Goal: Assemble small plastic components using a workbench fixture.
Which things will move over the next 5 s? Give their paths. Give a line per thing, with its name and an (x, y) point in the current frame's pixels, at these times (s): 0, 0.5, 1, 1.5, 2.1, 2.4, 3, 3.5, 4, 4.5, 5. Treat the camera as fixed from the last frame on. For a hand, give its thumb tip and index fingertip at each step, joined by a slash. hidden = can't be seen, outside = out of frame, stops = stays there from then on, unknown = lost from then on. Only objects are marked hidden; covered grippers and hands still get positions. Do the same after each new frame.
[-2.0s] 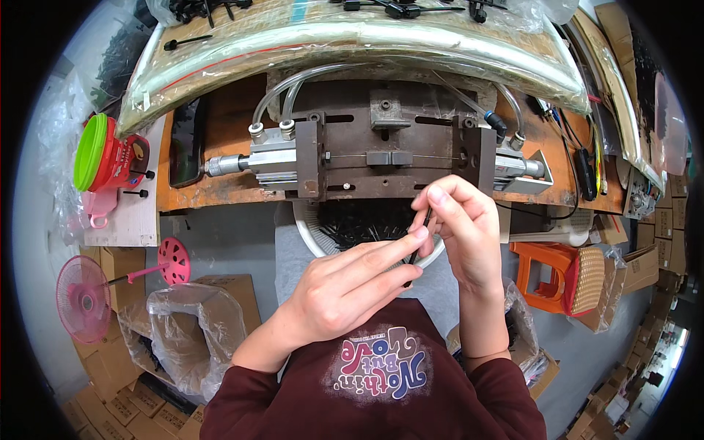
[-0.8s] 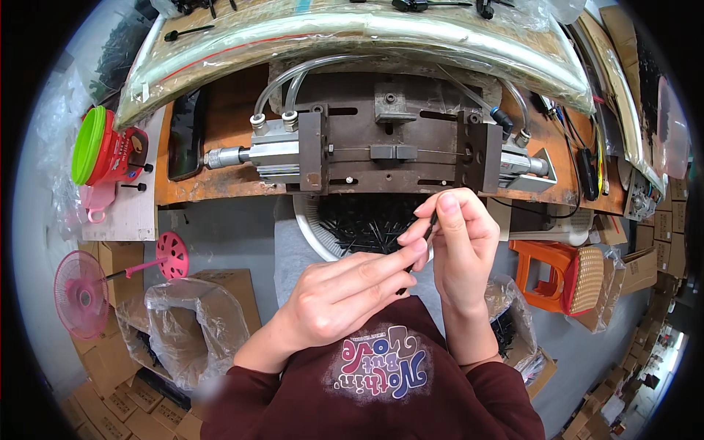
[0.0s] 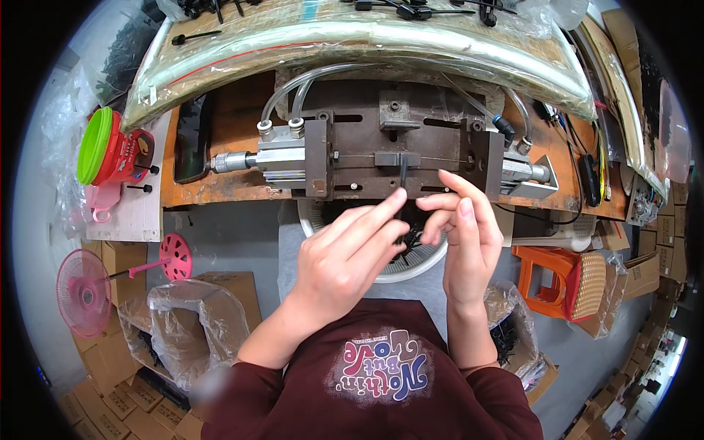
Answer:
black plastic stem with cap: (403, 189) (399, 160) (400, 155) (397, 155) hidden hidden hidden hidden hidden hidden hidden
bunch of black plastic stems: (405, 10) (405, 10) (405, 10) (360, 1) outside outside (458, 181) (473, 206) (464, 202) (430, 210) (441, 202)
black plastic stem with cap: hidden hidden hidden hidden hidden hidden (389, 182) (398, 157) (398, 157) (398, 166) hidden
left hand: (395, 249)/(397, 227) (395, 221)/(398, 203) (392, 212)/(397, 197) (390, 214)/(393, 199) (386, 257)/(389, 220) (323, 182)/(301, 125) (395, 233)/(392, 208) (394, 216)/(399, 196) (397, 214)/(398, 198) (414, 254)/(423, 214) (395, 290)/(398, 242)
right hand: (460, 201)/(442, 175) (457, 218)/(448, 202) (458, 161)/(455, 147) (382, 1)/outside outside (399, 1)/outside (460, 176)/(451, 156) (456, 194)/(469, 178) (450, 198)/(458, 177) (433, 223)/(425, 188) (444, 208)/(442, 188)

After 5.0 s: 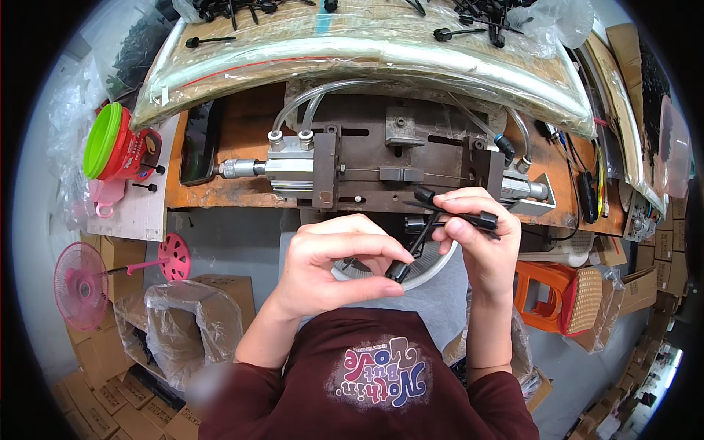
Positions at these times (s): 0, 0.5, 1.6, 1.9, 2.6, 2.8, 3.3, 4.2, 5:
bunch of black plastic stems: (442, 217) (478, 203) (477, 214) (476, 221) (486, 223) (481, 227) (464, 239) hidden hidden
black plastic stem with cap: (411, 251) (388, 244) (403, 172) (402, 174) hidden hidden hidden hidden hidden
black plastic stem with cap: hidden hidden (454, 211) (450, 220) (401, 175) (402, 173) (402, 171) hidden hidden
black plastic stem with cap: hidden hidden hidden hidden hidden hidden (458, 242) (416, 260) (417, 274)
black plastic stem with cap: hidden hidden hidden hidden hidden hidden hidden (461, 228) (469, 241)
left hand: (395, 300)/(400, 254) (376, 295)/(381, 260) (396, 228)/(400, 211) (414, 238)/(414, 203) (396, 238)/(400, 218) (399, 232)/(401, 214) (400, 229)/(401, 210) (398, 309)/(409, 284) (393, 322)/(394, 300)
right hand: (445, 223)/(444, 204) (490, 203)/(489, 186) (485, 219)/(489, 204) (477, 227)/(486, 212) (476, 229)/(488, 216) (463, 234)/(479, 224) (443, 250)/(450, 236) (464, 220)/(447, 197) (448, 237)/(432, 230)

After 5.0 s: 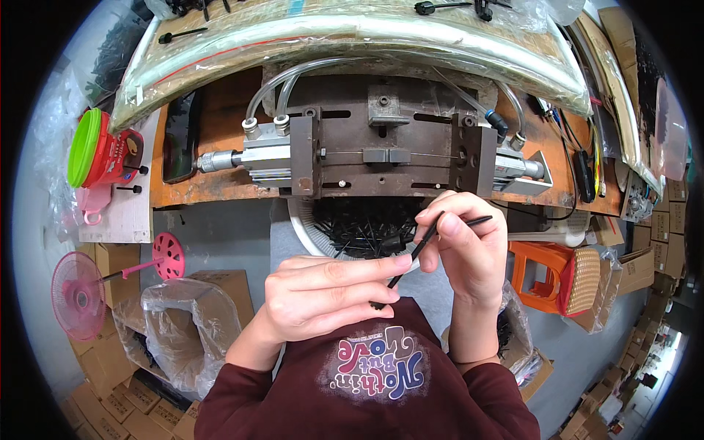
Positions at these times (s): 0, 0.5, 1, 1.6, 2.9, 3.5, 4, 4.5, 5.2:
black plastic stem with cap: (407, 262) (405, 263) (397, 219) (388, 155) hidden hidden hidden hidden hidden
black plastic stem with cap: (462, 224) (456, 231) (452, 217) (431, 225) hidden (425, 268) (427, 251) (425, 244) (420, 246)
left hand: (385, 313)/(385, 291) (386, 310)/(386, 288) (385, 272)/(382, 248) (387, 211)/(386, 192) (383, 263)/(400, 249) (401, 304)/(414, 287) (399, 301)/(407, 282) (403, 293)/(410, 273) (401, 293)/(403, 271)
right hand: (439, 221)/(422, 214) (432, 225)/(421, 221) (435, 213)/(435, 188) (430, 226)/(432, 192) (451, 205)/(427, 194) (458, 226)/(431, 219) (468, 195)/(443, 202) (460, 196)/(433, 204) (449, 206)/(425, 211)

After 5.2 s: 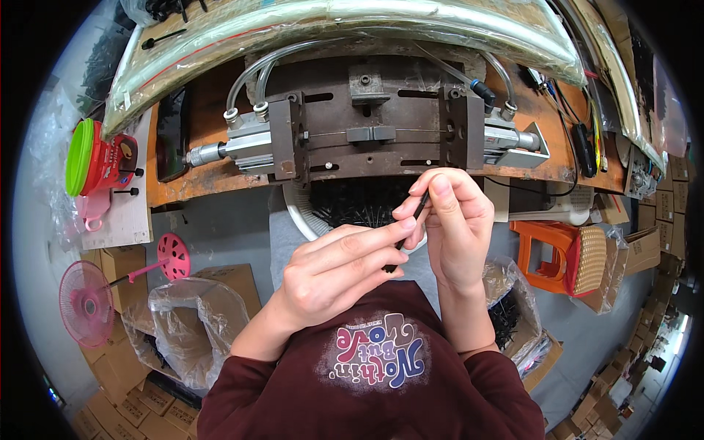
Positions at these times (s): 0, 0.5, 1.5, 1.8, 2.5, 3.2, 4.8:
black plastic stem with cap: (410, 223) (408, 223) (373, 133) (372, 133) (379, 157) hidden hidden
black plastic stem with cap: hidden hidden hidden hidden hidden (331, 99) (373, 134)
left hand: (395, 273)/(394, 250) (394, 274)/(391, 250) (374, 194)/(375, 173) (376, 191)/(376, 173) (386, 230)/(381, 210) (314, 198)/(286, 125) (379, 195)/(373, 177)
right hand: (437, 180)/(413, 187) (433, 182)/(409, 189) (430, 195)/(423, 183) (472, 49)/(464, 36) outside (399, 103)/(392, 84) (433, 192)/(433, 163)

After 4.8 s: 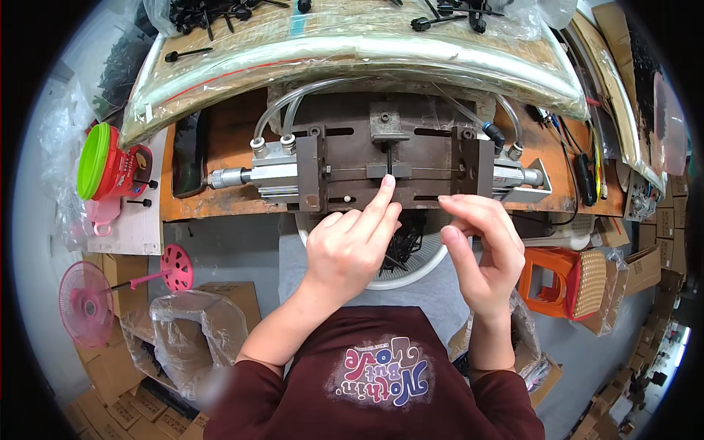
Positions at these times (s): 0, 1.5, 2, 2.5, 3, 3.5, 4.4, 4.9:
left hand: (392, 227)/(388, 210) (407, 302)/(419, 266) (390, 289)/(393, 261) (339, 278)/(325, 248) (335, 270)/(318, 241) (338, 271)/(323, 242) (354, 284)/(353, 258) (367, 288)/(369, 261)
right hand: (445, 228)/(446, 202) (560, 162)/(562, 163) (484, 19)/(488, 13) outside outside outside outside outside

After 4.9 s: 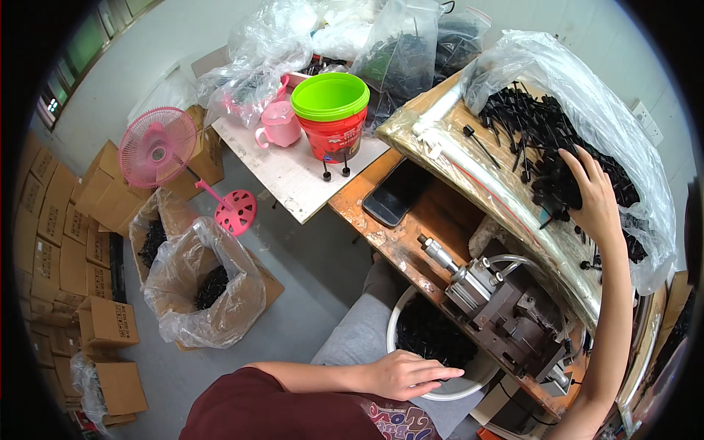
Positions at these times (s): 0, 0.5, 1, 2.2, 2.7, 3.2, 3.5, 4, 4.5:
heap of black plastic stems: (559, 181) (567, 190) (563, 191) (571, 198) stops
black plastic stem with cap: hidden hidden hidden (614, 232) (604, 286) (501, 365) (494, 358) (508, 328) (508, 326)
black plastic stem with cap: hidden hidden hidden hidden (600, 294) (505, 371) (535, 357) (566, 378) (529, 372)
left hand: (436, 383)/(460, 369) (429, 389)/(451, 374) (427, 390)/(453, 378) (433, 394)/(459, 383) (474, 357)/(504, 327) (488, 374)/(511, 353) (468, 385)/(495, 358) (479, 354)/(495, 348) (479, 352)/(493, 347)
right hand: (579, 210)/(564, 150) (575, 221)/(578, 171) (565, 210)/(573, 203) (613, 233)/(606, 234) (607, 281)/(594, 291) (503, 379)/(503, 379) (529, 366)/(533, 363) (564, 387)/(574, 355) (507, 381)/(530, 372)

